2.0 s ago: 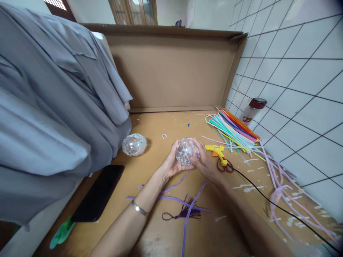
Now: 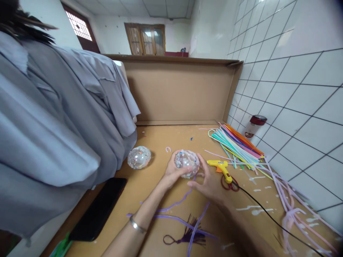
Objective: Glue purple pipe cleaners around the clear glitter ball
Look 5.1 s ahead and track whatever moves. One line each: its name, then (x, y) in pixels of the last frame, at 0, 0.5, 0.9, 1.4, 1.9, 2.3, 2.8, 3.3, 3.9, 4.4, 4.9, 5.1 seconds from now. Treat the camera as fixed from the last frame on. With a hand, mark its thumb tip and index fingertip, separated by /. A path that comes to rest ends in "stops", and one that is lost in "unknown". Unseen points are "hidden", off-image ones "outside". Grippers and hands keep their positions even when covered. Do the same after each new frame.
clear glitter ball: (187, 163) (191, 166) (189, 166) (186, 165) (186, 167) (188, 169) (190, 167) (190, 167) (191, 165) (196, 167) stops
left hand: (192, 169)/(184, 153) (192, 164)/(187, 156) (188, 160)/(187, 156) (177, 154)/(192, 161) (178, 153)/(190, 159) (182, 154)/(189, 159) (188, 158)/(188, 157) (189, 160)/(187, 157) (199, 178)/(189, 154) (203, 186)/(193, 155) (201, 188)/(191, 154) (202, 189)/(192, 152)
right hand: (188, 181)/(197, 154) (185, 179)/(198, 157) (187, 180)/(197, 156) (191, 177)/(192, 157) (190, 179)/(192, 158) (189, 181)/(190, 159) (191, 177)/(194, 156) (190, 179)/(193, 158) (192, 179)/(198, 161) (195, 181)/(205, 174) stops

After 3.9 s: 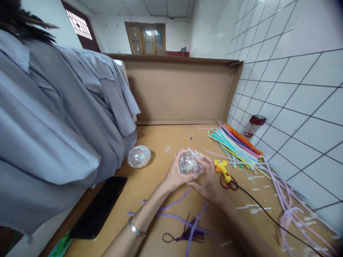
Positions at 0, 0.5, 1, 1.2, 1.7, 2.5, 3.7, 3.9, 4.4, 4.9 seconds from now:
clear glitter ball: (191, 163) (195, 166) (195, 167) (195, 167) (195, 166) (181, 160) (185, 165) (184, 165) stops
yellow hot glue gun: (222, 167) (222, 167) (222, 167) (222, 167) (222, 167) (222, 167) (218, 164) (219, 154) (203, 147) (201, 147)
left hand: (198, 177)/(189, 153) (202, 184)/(192, 154) (201, 186)/(191, 153) (202, 188)/(191, 151) (201, 181)/(191, 153) (189, 169)/(174, 150) (190, 175)/(180, 154) (188, 173)/(180, 154) stops
right hand: (191, 177)/(197, 160) (195, 180)/(204, 173) (194, 181)/(205, 172) (192, 181)/(203, 172) (191, 179)/(204, 171) (195, 171)/(198, 156) (217, 167)/(224, 168) (217, 158)/(224, 158) (202, 154)/(206, 152) (203, 154)/(206, 152)

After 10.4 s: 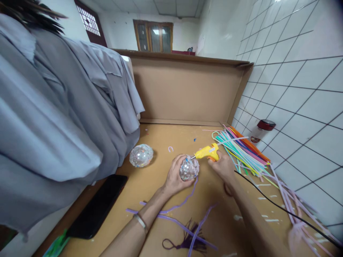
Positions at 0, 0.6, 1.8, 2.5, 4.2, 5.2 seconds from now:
yellow hot glue gun: (208, 152) (208, 152) (206, 154) (208, 154) (241, 174) (241, 174)
purple pipe cleaner: (196, 232) (196, 232) (196, 232) (196, 232) hidden (259, 217)

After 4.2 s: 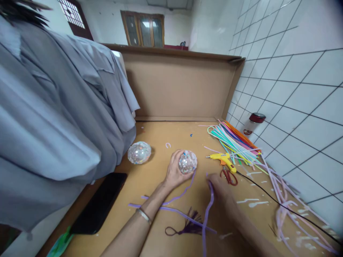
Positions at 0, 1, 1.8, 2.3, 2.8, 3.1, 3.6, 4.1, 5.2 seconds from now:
clear glitter ball: (188, 162) (191, 166) (200, 174) (202, 175) (203, 178) (203, 178) (202, 175) (196, 169) (193, 166)
purple pipe cleaner: hidden (250, 197) (253, 163) (254, 157) (263, 162) (262, 171) (261, 191) (257, 182) (254, 181)
left hand: (192, 171)/(184, 152) (194, 176)/(190, 155) (204, 191)/(202, 160) (206, 192)/(203, 161) (207, 196)/(205, 163) (206, 195)/(206, 165) (205, 190)/(205, 162) (201, 182)/(196, 159) (197, 177)/(192, 156)

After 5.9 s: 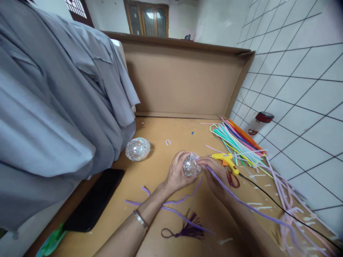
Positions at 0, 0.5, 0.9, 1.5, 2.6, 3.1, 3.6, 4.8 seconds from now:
purple pipe cleaner: (248, 206) (245, 207) (245, 206) (247, 208) (249, 208) (249, 201) (250, 204) (243, 196)
left hand: (194, 175)/(190, 155) (194, 175)/(192, 156) (195, 176)/(193, 157) (196, 178)/(196, 158) (196, 178)/(195, 158) (195, 177)/(193, 156) stops

